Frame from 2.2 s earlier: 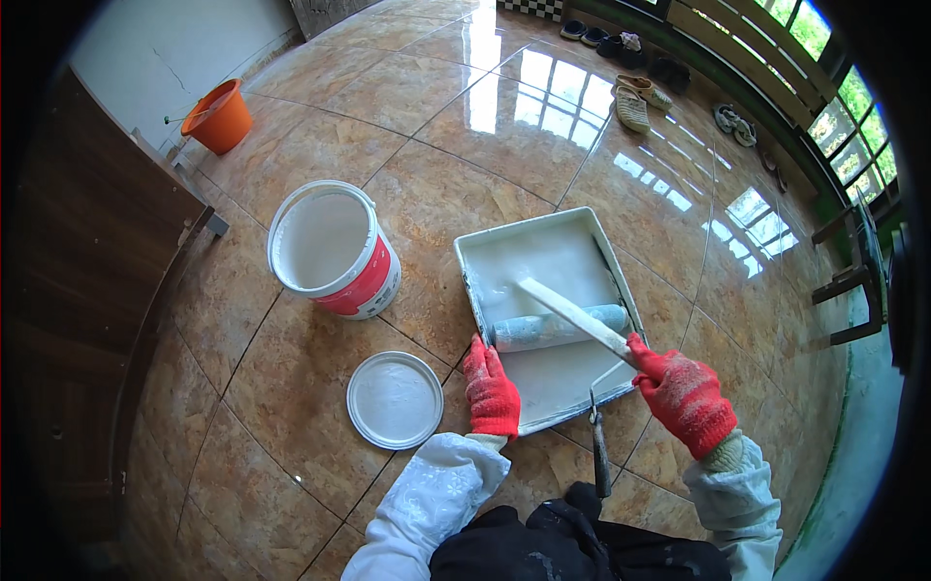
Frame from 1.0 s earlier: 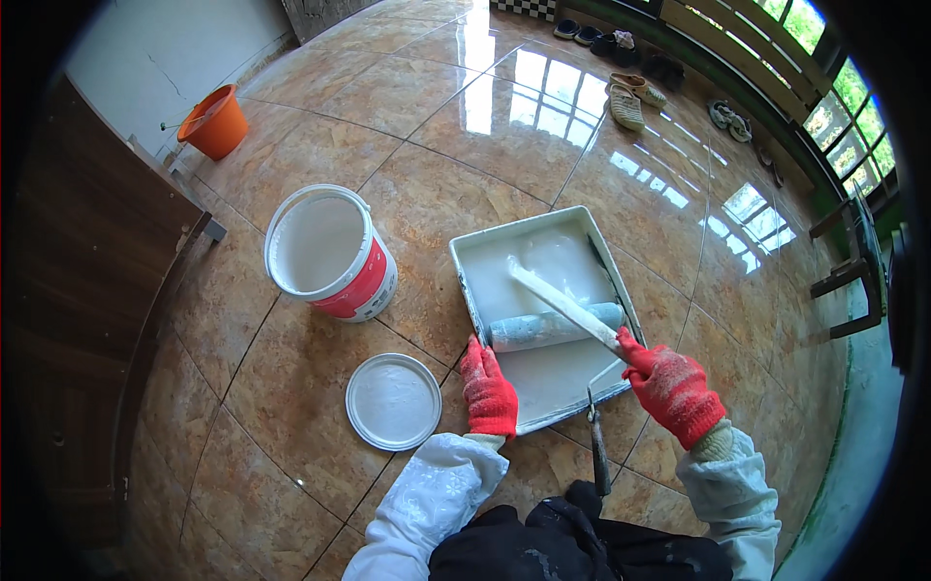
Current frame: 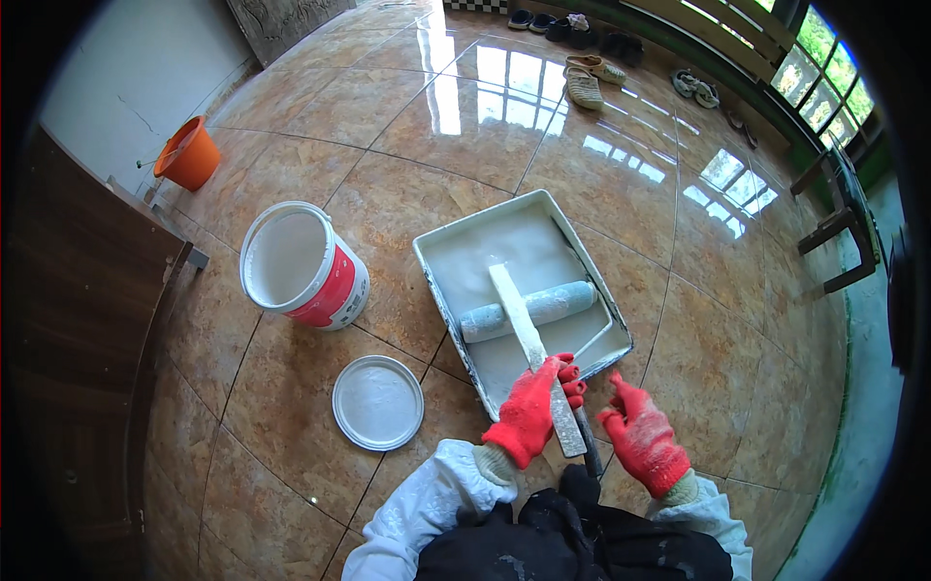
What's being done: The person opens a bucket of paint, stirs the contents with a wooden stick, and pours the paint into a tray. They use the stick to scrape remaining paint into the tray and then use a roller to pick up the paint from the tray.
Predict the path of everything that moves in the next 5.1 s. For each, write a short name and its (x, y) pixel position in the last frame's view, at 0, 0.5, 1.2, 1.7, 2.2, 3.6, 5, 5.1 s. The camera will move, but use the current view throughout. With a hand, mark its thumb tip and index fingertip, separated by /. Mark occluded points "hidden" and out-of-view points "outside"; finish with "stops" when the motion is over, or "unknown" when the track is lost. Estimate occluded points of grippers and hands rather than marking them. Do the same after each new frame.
flat paint-coated wooden stick: (532, 349) (485, 332) (467, 339) (461, 339) (467, 339) (464, 336) (466, 362) (470, 365)
paint roller with pale blue sleeve: (529, 311) (531, 305) (545, 357) (527, 313) (516, 282) (494, 252) (547, 215) (551, 210)
left hand: (556, 360)/(569, 360) (500, 336)/(525, 336) (476, 342)/(501, 338) (472, 347)/(496, 344) (479, 349)/(504, 347) (474, 344)/(501, 344) (478, 377)/(507, 378) (482, 383)/(510, 383)
right hand: (603, 415)/(620, 376) (598, 436)/(604, 403) (639, 472)/(643, 429) (615, 433)/(619, 386) (597, 396)/(603, 351) (564, 363)/(577, 326) (611, 346)/(622, 299) (615, 340)/(626, 293)

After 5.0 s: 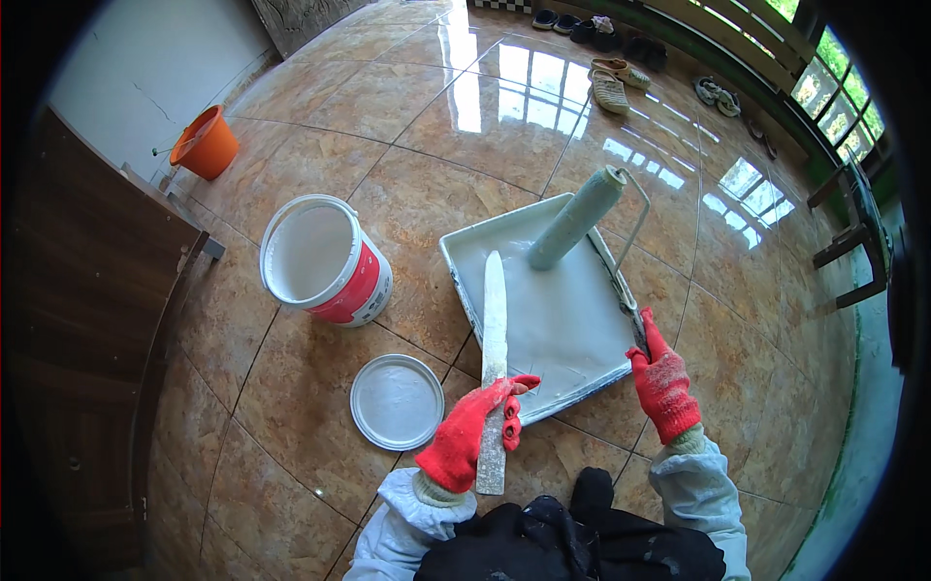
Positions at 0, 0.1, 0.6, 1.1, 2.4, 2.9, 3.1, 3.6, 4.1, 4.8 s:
flat paint-coated wooden stick: (495, 366) (498, 369) (515, 388) (504, 387) (506, 395) (506, 393) (504, 391) (500, 396) stops
paint roller with pale blue sleeve: (575, 219) (579, 215) (570, 200) (533, 212) (574, 199) (544, 214) (546, 217) (490, 223) (489, 231) (558, 205)
left hand: (507, 382)/(533, 383) (510, 387)/(536, 388) (530, 413)/(550, 412) (523, 418)/(541, 415) (523, 421)/(542, 420) (524, 422)/(542, 420) (521, 424)/(540, 422) (515, 428)/(534, 425) stops
right hand: (634, 354)/(646, 308) (638, 349)/(651, 302) (628, 333)/(644, 286) (603, 349)/(617, 298) (637, 334)/(648, 285) (622, 349)/(631, 299) (622, 354)/(631, 304) (582, 353)/(587, 301) (583, 360)/(589, 309) (627, 338)/(636, 291)

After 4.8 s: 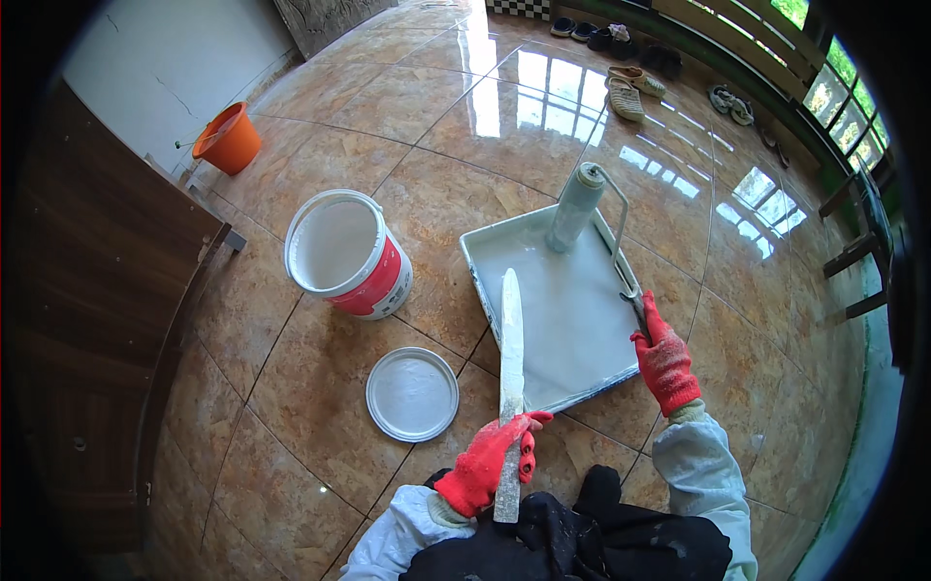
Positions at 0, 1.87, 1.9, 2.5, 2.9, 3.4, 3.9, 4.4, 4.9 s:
flat paint-coated wooden stick: (512, 389) (517, 380) (517, 380) (539, 357) (577, 346) (613, 309) (615, 327) (627, 338) (566, 283)
paint roller with pale blue sleeve: (575, 208) (579, 354) (578, 350) (563, 313) stops
white paint bucket with red label: (348, 256) (348, 256) (348, 256) (348, 256) (348, 256) (348, 256) (370, 251) (415, 246) (433, 246)
left hand: (527, 420)/(545, 421) (530, 401)/(551, 399) (530, 400)/(551, 398) (556, 382)/(572, 383) (607, 385)/(606, 375) (307, 271)/(274, 281) (322, 262)/(321, 263) (365, 233)/(351, 222) (397, 227)/(378, 212)
right hand: (639, 338)/(648, 291) (648, 466)/(638, 440) (646, 463)/(637, 438) (625, 429)/(619, 408) (611, 425)/(605, 392) (682, 397)/(676, 342) (678, 407)/(685, 364) (685, 422)/(681, 383) (679, 340)/(654, 293)

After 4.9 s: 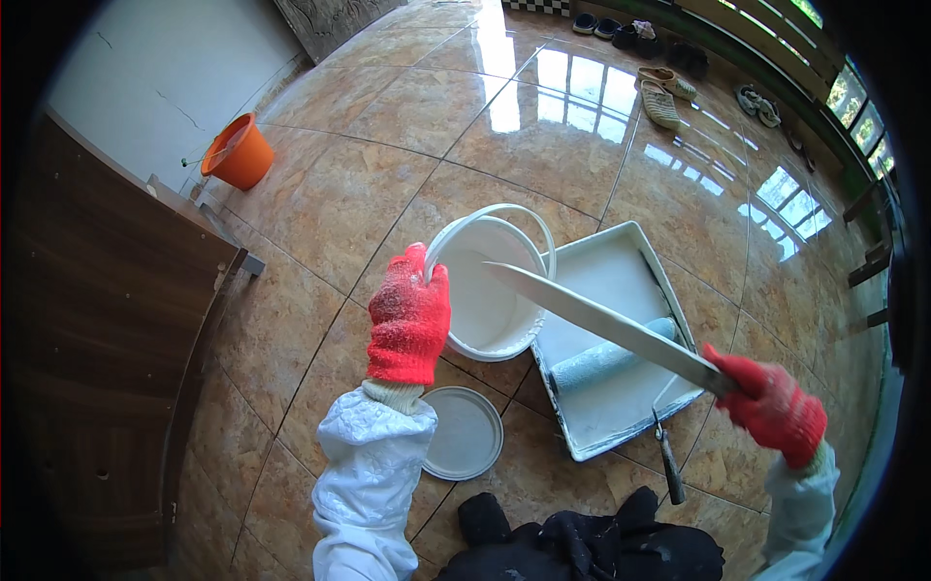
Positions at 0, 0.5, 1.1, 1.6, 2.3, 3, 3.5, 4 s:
flat paint-coated wooden stick: (626, 333) (547, 276) (563, 336) (594, 323) (691, 325) (678, 311) (672, 317) (668, 313)
left hand: (441, 269)/(418, 249) (452, 272)/(429, 248) (457, 274)/(438, 249) (452, 265)/(432, 246) (449, 260)/(427, 243) (442, 264)/(421, 247) unknown
right hand: (732, 395)/(713, 347) (600, 296)/(600, 270) (613, 328)/(626, 352) (690, 372)/(666, 337) (765, 406)/(750, 356) (760, 372)/(737, 336) (764, 379)/(741, 340) (750, 373)/(730, 339)

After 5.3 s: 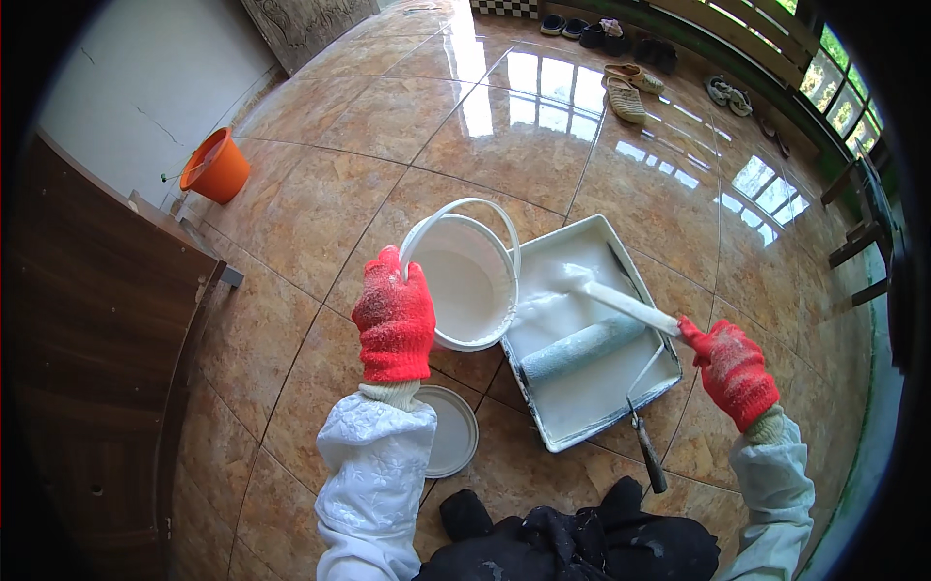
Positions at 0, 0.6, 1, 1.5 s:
flat paint-coated wooden stick: (631, 306) (609, 337) (610, 300) (638, 315)
right hand: (708, 354)/(681, 327) (693, 375)/(662, 348) (684, 348)/(658, 319) (714, 365)/(690, 334)

